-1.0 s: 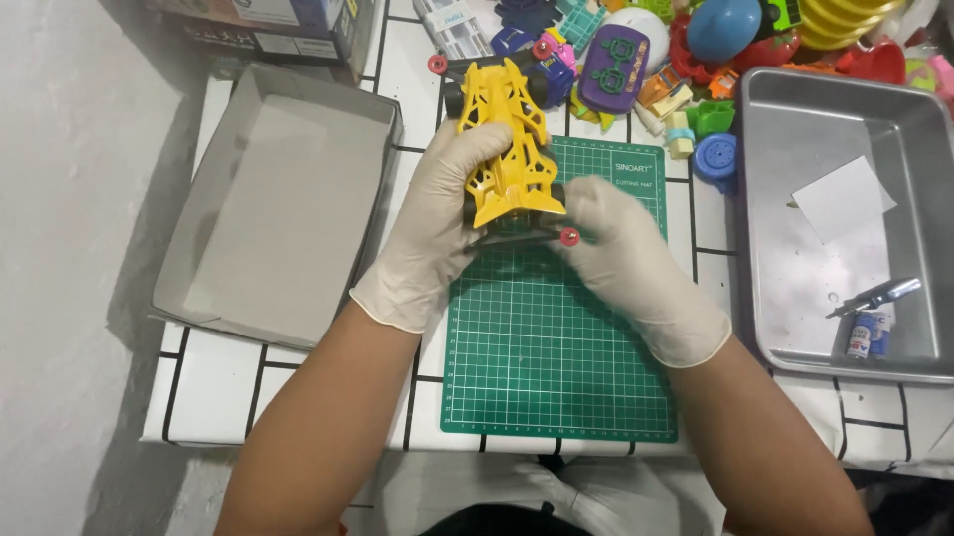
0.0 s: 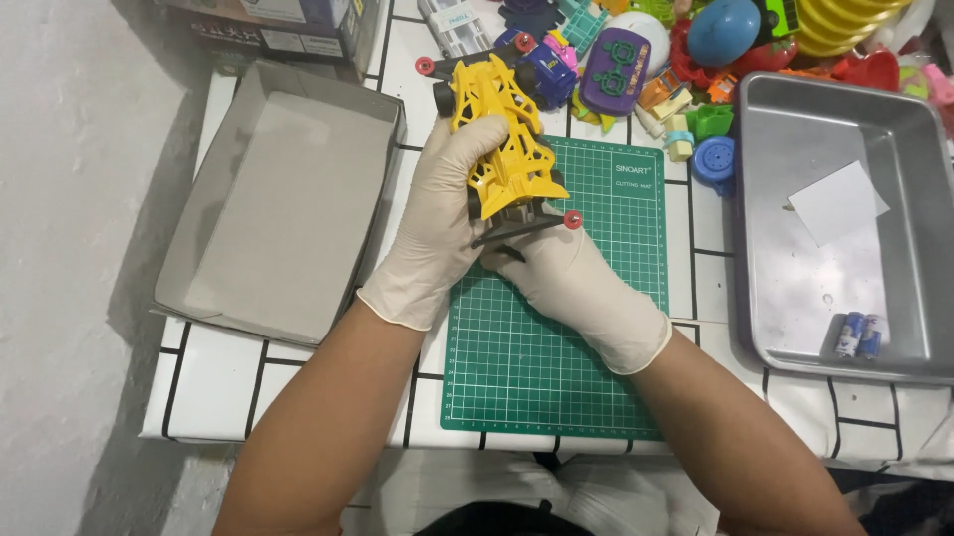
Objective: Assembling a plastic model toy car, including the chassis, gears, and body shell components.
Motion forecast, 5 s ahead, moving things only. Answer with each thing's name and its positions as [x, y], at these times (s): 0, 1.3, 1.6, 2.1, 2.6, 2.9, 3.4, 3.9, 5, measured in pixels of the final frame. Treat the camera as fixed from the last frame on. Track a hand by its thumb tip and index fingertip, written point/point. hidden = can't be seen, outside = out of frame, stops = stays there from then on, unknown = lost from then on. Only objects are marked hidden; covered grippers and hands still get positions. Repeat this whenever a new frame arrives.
yellow toy model car: [501, 143] [603, 243] [603, 245] [602, 248] [600, 249] [598, 252] [598, 251] [586, 218] [503, 154]
left hand: [509, 117]/[497, 87] [630, 268]/[622, 186] [631, 264]/[625, 177] [624, 270]/[627, 186] [622, 267]/[625, 178] [625, 269]/[619, 181] [622, 269]/[614, 180] [605, 230]/[603, 159] [527, 135]/[500, 101]
right hand: [485, 248]/[485, 237] [621, 160]/[630, 161] [619, 161]/[626, 163] [620, 154]/[626, 164] [613, 155]/[623, 166] [611, 159]/[622, 168] [615, 163]/[620, 168] [667, 132]/[659, 118] [718, 261]/[719, 251]

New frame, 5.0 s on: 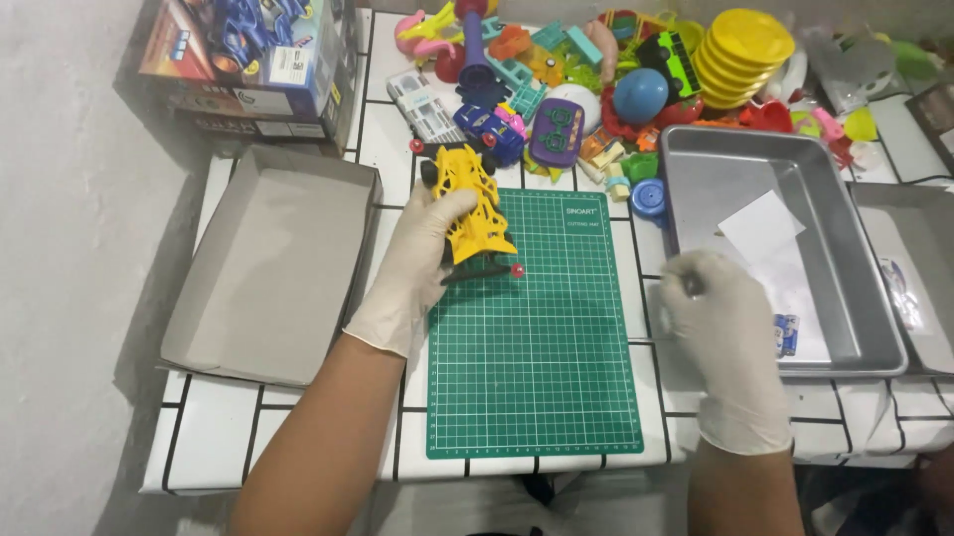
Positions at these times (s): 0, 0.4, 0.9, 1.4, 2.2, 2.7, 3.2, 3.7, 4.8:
yellow toy model car: [468, 208] [504, 236] [491, 269] [288, 260] [369, 279] [367, 280] [371, 283] [372, 283] [356, 291]
gray cardboard box tray: [271, 265] [271, 265] [271, 265] [292, 262] [368, 284] [356, 287] stops
sticker sheet with white backing: [762, 226] [762, 226] [762, 226] [762, 226] [762, 226] [762, 226] [762, 226] [759, 225] [380, 272]
left hand: [485, 193]/[463, 167] [525, 235]/[501, 197] [500, 277]/[451, 215] [301, 247]/[252, 208] [370, 310]/[336, 248] [362, 310]/[345, 253] [385, 312]/[353, 258] [387, 311]/[356, 256] [364, 291]/[353, 271]
right hand: [662, 284]/[663, 276] [703, 326]/[700, 308] [493, 372]/[562, 262] [285, 355]/[296, 258] [381, 351]/[380, 276] [623, 239]/[634, 198] [748, 245]/[778, 222] [744, 245]/[787, 204] [432, 289]/[444, 275]

